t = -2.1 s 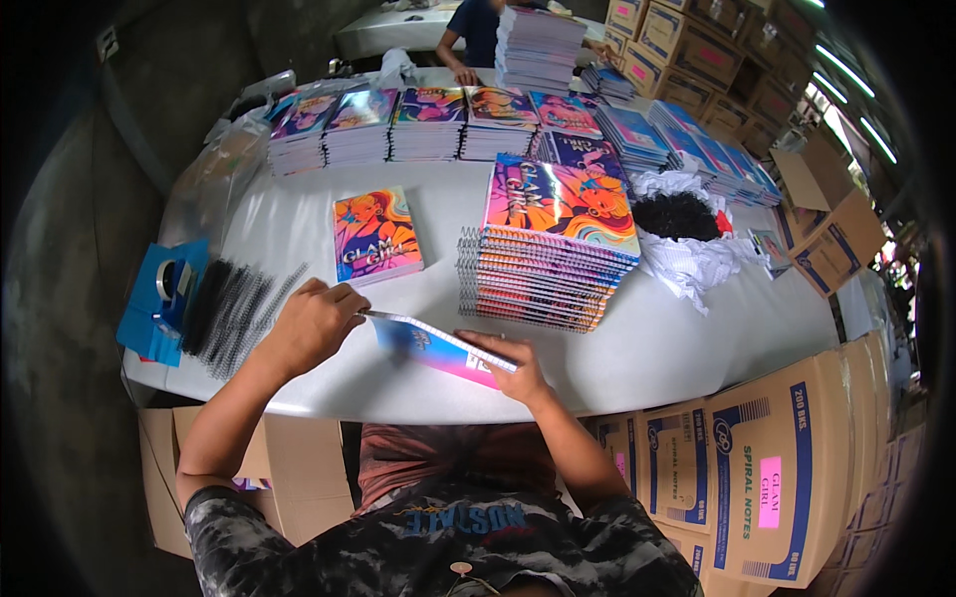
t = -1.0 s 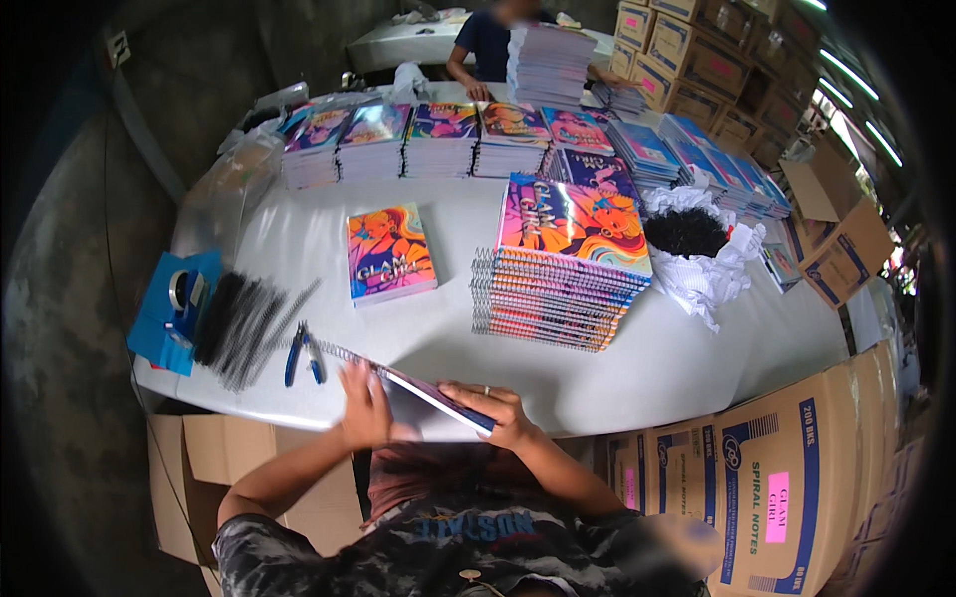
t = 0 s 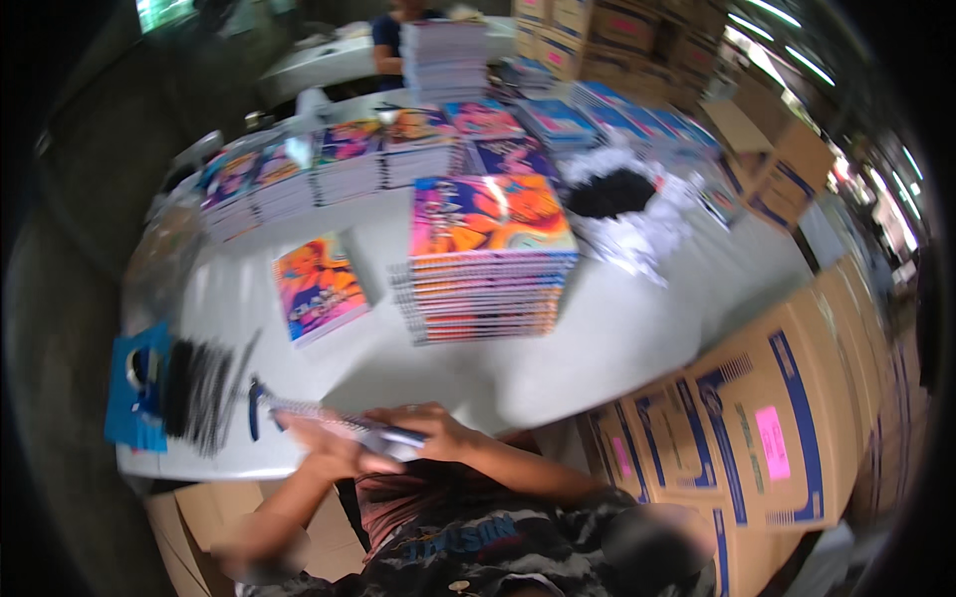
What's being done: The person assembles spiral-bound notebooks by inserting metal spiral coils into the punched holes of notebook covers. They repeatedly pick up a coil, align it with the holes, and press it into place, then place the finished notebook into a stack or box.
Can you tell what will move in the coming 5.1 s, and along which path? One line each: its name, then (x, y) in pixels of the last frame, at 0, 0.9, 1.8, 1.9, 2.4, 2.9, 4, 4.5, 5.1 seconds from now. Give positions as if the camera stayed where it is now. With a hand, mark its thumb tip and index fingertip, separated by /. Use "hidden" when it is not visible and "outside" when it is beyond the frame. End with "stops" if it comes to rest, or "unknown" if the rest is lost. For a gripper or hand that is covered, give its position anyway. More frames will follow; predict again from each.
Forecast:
Glam Girl notebook: (356, 433) (332, 422) (390, 428) (392, 427) (484, 165) (463, 224) stops
Glam Girl notebook: (320, 287) (320, 287) (320, 287) (320, 287) (320, 287) (309, 287) (375, 388) (371, 379) (366, 383)
black spiral coil: (314, 413) (321, 400) (410, 379) (424, 383) (477, 217) (464, 262) hidden hidden hidden
black spiral coil: hidden hidden hidden hidden hidden hidden (225, 386) (265, 397) (264, 407)
left hand: (403, 465)/(355, 431) (398, 471)/(335, 426) (350, 380)/(352, 368) (352, 381)/(348, 376) (393, 188)/(367, 176) (320, 327)/(308, 302) (238, 368)/(231, 365) (267, 366)/(279, 371) (279, 359)/(286, 367)
right hand: (393, 441)/(374, 413) (356, 449)/(333, 401) (366, 382)/(367, 367) (367, 389)/(369, 375) (578, 201)/(594, 195) (541, 296)/(561, 269) (417, 379)/(409, 368) (415, 367)/(406, 349) (413, 373)/(397, 359)

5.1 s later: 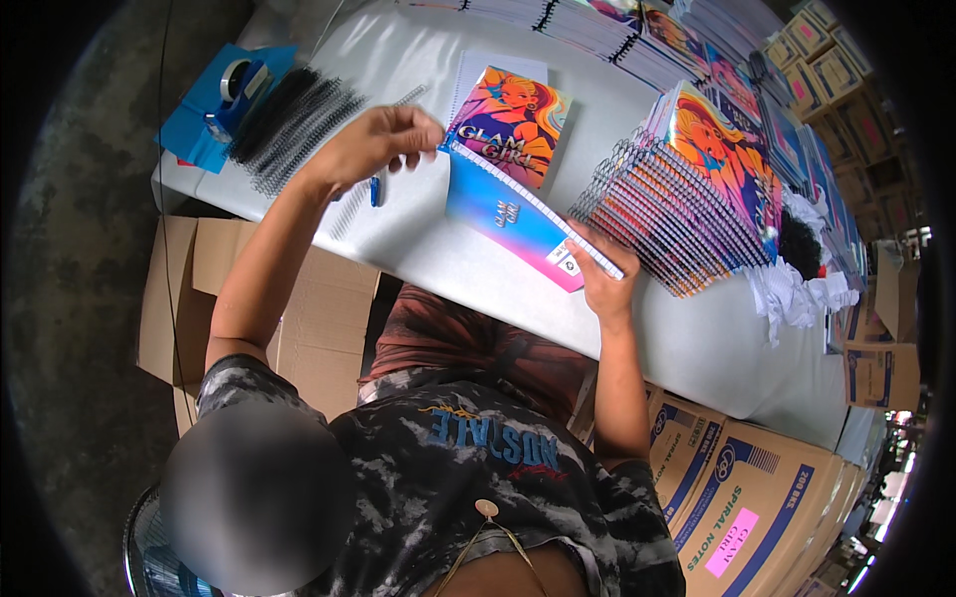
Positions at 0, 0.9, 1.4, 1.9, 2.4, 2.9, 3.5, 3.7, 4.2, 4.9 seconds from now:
Glam Girl notebook: (526, 219) (494, 250) (478, 266) (488, 268) (491, 282) (449, 243) (460, 301) (456, 273) (531, 280) (736, 169)
black spiral coil: (381, 172) (396, 161) (398, 187) (426, 196) (439, 239) (421, 212) (513, 232) (503, 232) (602, 263) (723, 205)
left hand: (441, 131)/(438, 145) (459, 245)/(413, 134) (412, 288)/(390, 215) (470, 319)/(468, 231) (491, 284)/(459, 179) (486, 362)/(502, 288) (421, 209)/(421, 189) (444, 209)/(455, 196) (510, 221)/(523, 195) (664, 99)/(640, 99)
right hand: (571, 244)/(569, 220) (545, 271)/(539, 247) (531, 273)/(517, 249) (515, 278)/(506, 252) (493, 279)/(489, 254) (479, 284)/(481, 246) (457, 221)/(458, 182) (473, 219)/(473, 210) (535, 238)/(557, 220) (766, 218)/(768, 210)

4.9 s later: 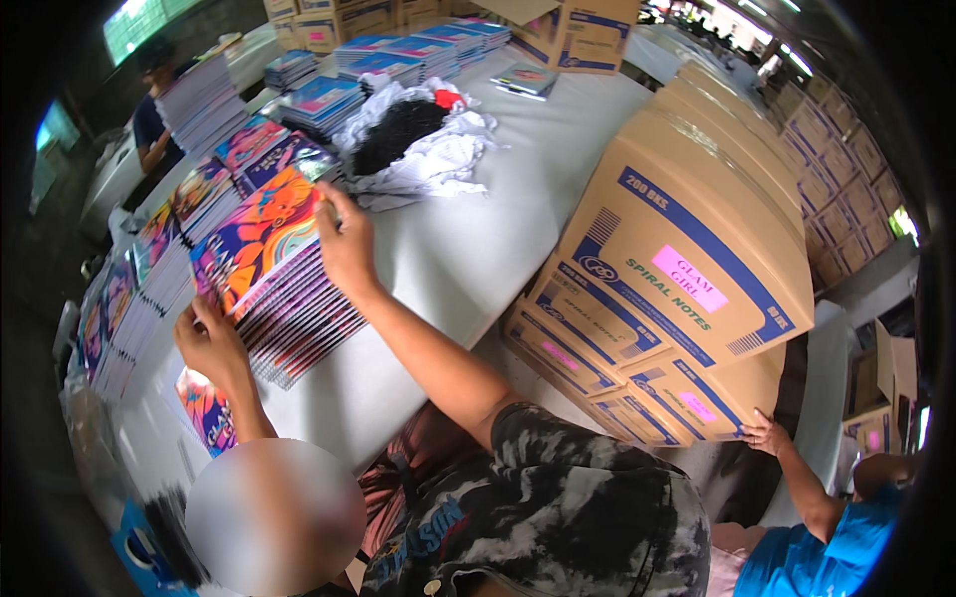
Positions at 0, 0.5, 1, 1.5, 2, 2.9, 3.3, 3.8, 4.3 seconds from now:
Glam Girl notebook: (206, 410) (206, 410) (217, 390) (247, 469) (286, 429) (270, 436) (272, 441) (277, 464) (288, 486)
black spiral coil: (281, 272) (274, 267) (261, 285) hidden hidden hidden hidden hidden hidden
black spiral coil: (198, 481) (198, 481) (198, 481) (198, 481) (198, 481) (210, 496) (203, 492) (228, 474) (234, 487)
left hand: (196, 296)/(201, 305) (200, 299)/(211, 307) (237, 430)/(211, 405) (279, 493)/(245, 467) (274, 464)/(259, 448) (202, 471)/(216, 476) (211, 478)/(203, 468) (319, 500)/(264, 478) (305, 500)/(235, 477)
right hand: (319, 203)/(321, 190) (333, 195)/(328, 189) (277, 417)/(254, 392) (290, 445)/(269, 449) (295, 412)/(288, 402) (299, 410)/(283, 401) (301, 412)/(281, 406) (315, 436)/(283, 435) (313, 466)/(287, 461)

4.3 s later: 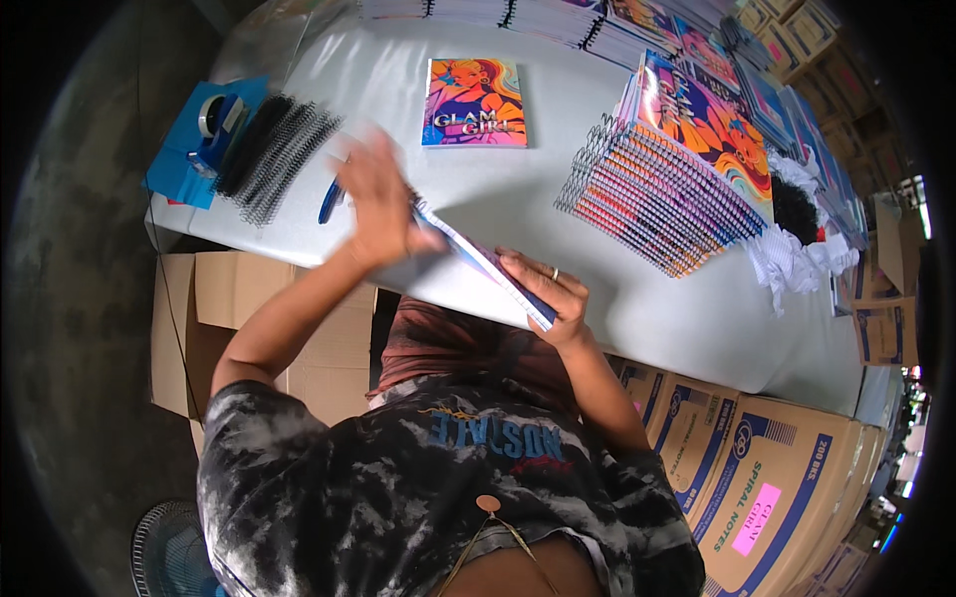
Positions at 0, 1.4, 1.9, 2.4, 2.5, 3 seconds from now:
Glam Girl notebook: (478, 269) (470, 272) (475, 240) (437, 218) (466, 202) (464, 272)
black spiral coil: (403, 194) (402, 218) (429, 196) (433, 187) (452, 176) (495, 220)
left hand: (449, 285)/(424, 193) (462, 294)/(479, 238) (494, 342)/(496, 257) (490, 328)/(483, 245) (511, 322)/(480, 236) (411, 210)/(419, 194)
right hand: (510, 283)/(509, 255) (501, 278)/(496, 250) (494, 274)/(490, 238) (482, 261)/(483, 214) (475, 253)/(486, 195) (446, 216)/(455, 202)

